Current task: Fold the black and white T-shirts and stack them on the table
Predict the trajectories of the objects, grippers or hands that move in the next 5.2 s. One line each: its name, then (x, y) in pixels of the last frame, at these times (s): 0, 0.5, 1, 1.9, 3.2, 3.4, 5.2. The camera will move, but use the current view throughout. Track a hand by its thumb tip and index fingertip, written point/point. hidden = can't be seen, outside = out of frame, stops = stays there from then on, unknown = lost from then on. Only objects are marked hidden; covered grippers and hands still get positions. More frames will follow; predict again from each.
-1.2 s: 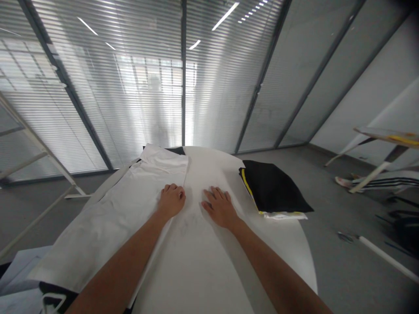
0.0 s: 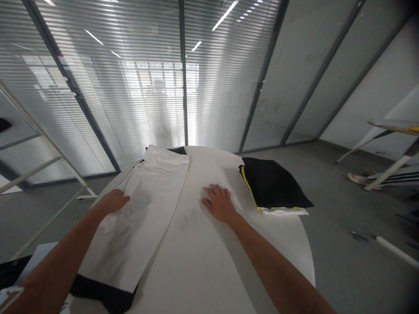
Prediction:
white T-shirt: (139, 216) (139, 221) (160, 214) (175, 218) (177, 213) (183, 208) (179, 208)
left hand: (128, 196)/(124, 200) (180, 179)/(182, 172) (232, 199)/(232, 178) (166, 203)/(166, 199) (174, 167)/(173, 170) (167, 151)/(167, 156) (151, 146)/(146, 144)
right hand: (203, 199)/(205, 190) (208, 198)/(205, 193) (218, 192)/(211, 188) (221, 194)/(222, 197) (191, 180)/(192, 179) (209, 165)/(209, 167) (194, 175)/(196, 171)

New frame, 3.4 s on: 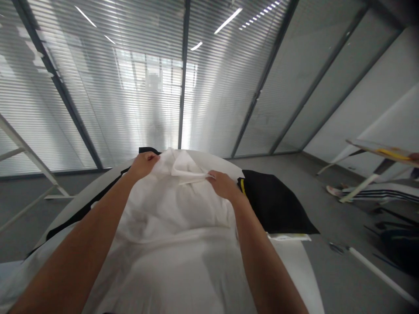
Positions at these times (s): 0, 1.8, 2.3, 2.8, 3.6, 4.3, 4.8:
left hand: (159, 158)/(158, 162) (139, 149)/(134, 147) (126, 150)/(125, 149) (139, 158)/(122, 154) (172, 189)/(171, 192) (166, 207)/(165, 212) (162, 174)/(163, 168)
right hand: (208, 178)/(207, 179) (189, 187)/(191, 182) (241, 161)/(240, 159) (251, 165)/(259, 159) (192, 202)/(191, 201) (194, 220)/(191, 218) (198, 187)/(197, 177)

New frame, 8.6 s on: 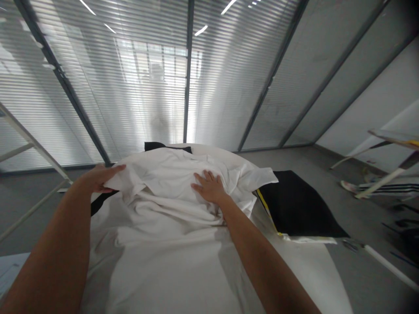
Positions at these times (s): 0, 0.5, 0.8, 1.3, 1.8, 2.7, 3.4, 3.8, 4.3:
white T-shirt: (177, 229) (176, 229) (176, 230) (178, 240) (183, 249) (184, 246) (186, 241) (186, 231) (184, 230)
left hand: (126, 163)/(110, 166) (114, 154)/(94, 145) (122, 164)/(99, 157) (138, 242)/(151, 223) (130, 245)/(115, 254) (170, 206)/(168, 207) (167, 204)/(161, 205) (116, 173)/(110, 179) unknown

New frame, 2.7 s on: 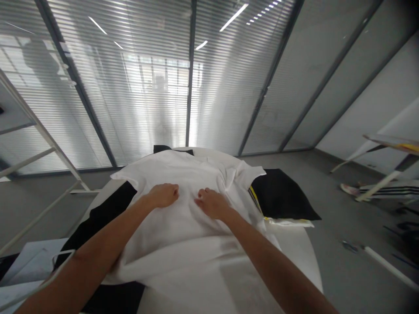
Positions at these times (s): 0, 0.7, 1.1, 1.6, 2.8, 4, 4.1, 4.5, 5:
white T-shirt: (189, 225) (190, 221) (190, 217) (188, 215) hidden hidden (191, 216) (192, 217) (197, 217)
left hand: (177, 194)/(176, 196) (175, 193)/(170, 194) (133, 169)/(128, 175) unknown
right hand: (197, 200)/(200, 197) (197, 202)/(195, 204) (189, 188)/(190, 187) (189, 187)/(190, 187) (190, 187)/(190, 187) (190, 188)/(190, 187) (190, 187)/(190, 187) (191, 187)/(190, 187) (242, 165)/(245, 162)

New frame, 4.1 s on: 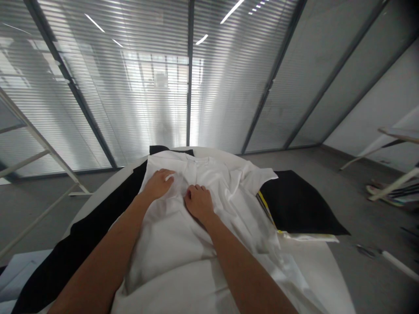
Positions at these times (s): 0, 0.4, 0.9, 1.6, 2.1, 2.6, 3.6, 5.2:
white T-shirt: (190, 229) (191, 229) (197, 229) (201, 225) (200, 225) stops
right hand: (189, 194)/(189, 193) (190, 194)/(189, 194) (249, 168)/(252, 164) (255, 169)/(252, 169) (276, 158)/(272, 148) unknown

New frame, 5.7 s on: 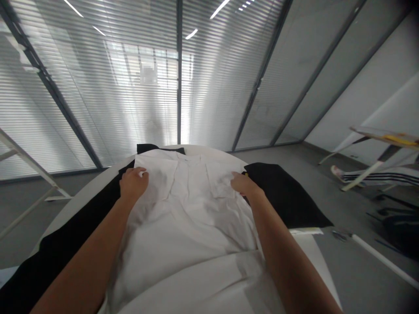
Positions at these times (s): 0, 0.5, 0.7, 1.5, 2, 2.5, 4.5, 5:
white T-shirt: (189, 229) (188, 229) (188, 229) (188, 229) (177, 231) (175, 231) (160, 235) (161, 234)
left hand: (145, 174)/(146, 172) (140, 177)/(141, 175) (138, 177)/(140, 173) (143, 177)/(142, 170) (177, 172)/(180, 165) (175, 188)/(176, 170) (139, 164)/(140, 150) (140, 168)/(137, 157)

